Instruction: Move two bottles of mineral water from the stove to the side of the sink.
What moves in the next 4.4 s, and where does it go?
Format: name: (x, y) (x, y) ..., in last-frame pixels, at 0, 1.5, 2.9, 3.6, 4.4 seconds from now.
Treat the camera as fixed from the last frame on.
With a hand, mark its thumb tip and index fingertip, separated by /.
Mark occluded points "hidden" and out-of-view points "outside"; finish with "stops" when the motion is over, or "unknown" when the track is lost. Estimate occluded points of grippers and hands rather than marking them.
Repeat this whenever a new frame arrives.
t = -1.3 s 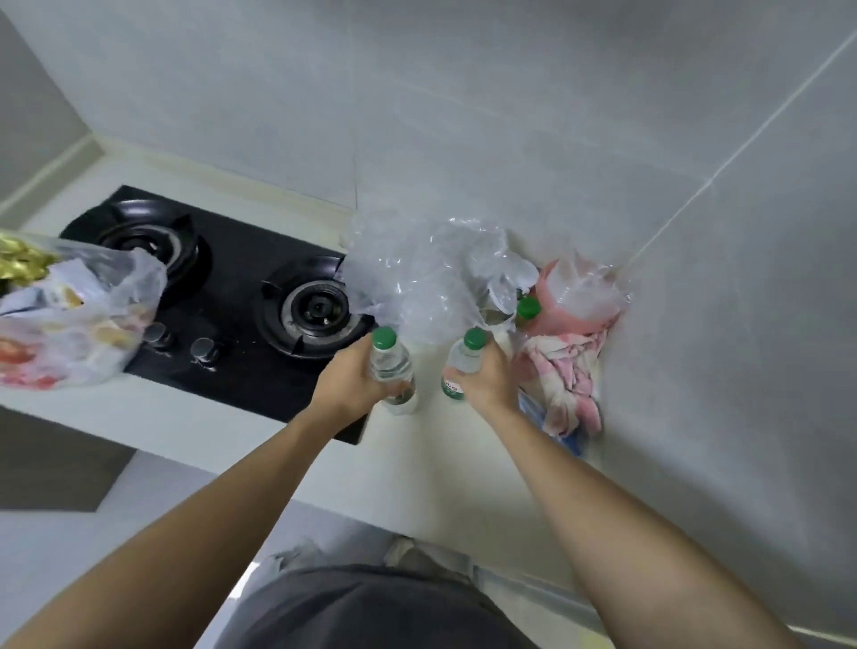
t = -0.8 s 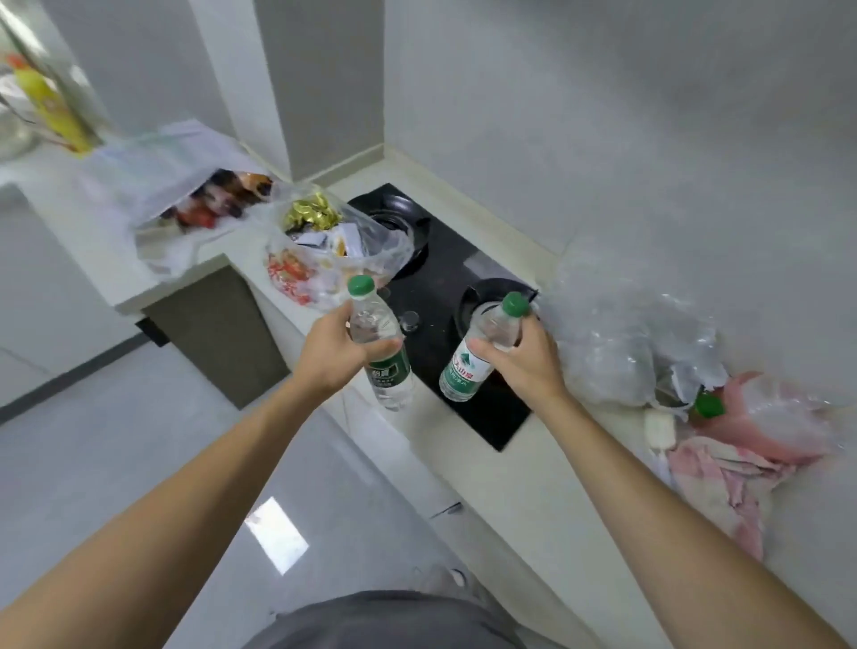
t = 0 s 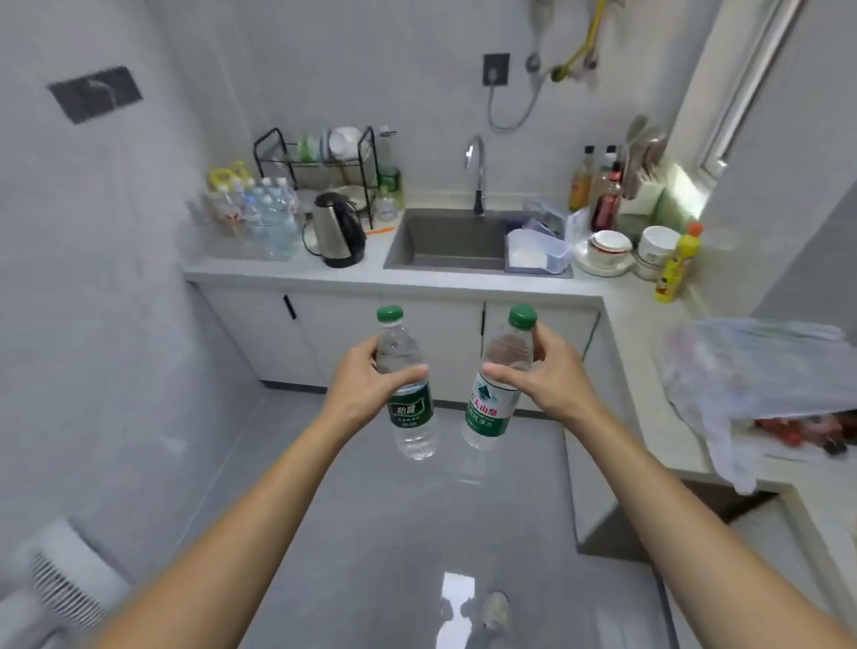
water bottle with dark green label: (406, 385) (174, 172) (221, 206) (219, 203) (216, 200)
water bottle with white and green label: (498, 380) (213, 168) (235, 208) (236, 207) (231, 202)
left hand: (426, 372)/(409, 353) (182, 164)/(175, 171) (233, 209)/(232, 200) (229, 206)/(227, 197) (218, 191)/(219, 180)
right hand: (485, 372)/(500, 341) (200, 166)/(213, 155) (235, 212)/(243, 201) (238, 207)/(242, 199) (235, 197)/(243, 181)

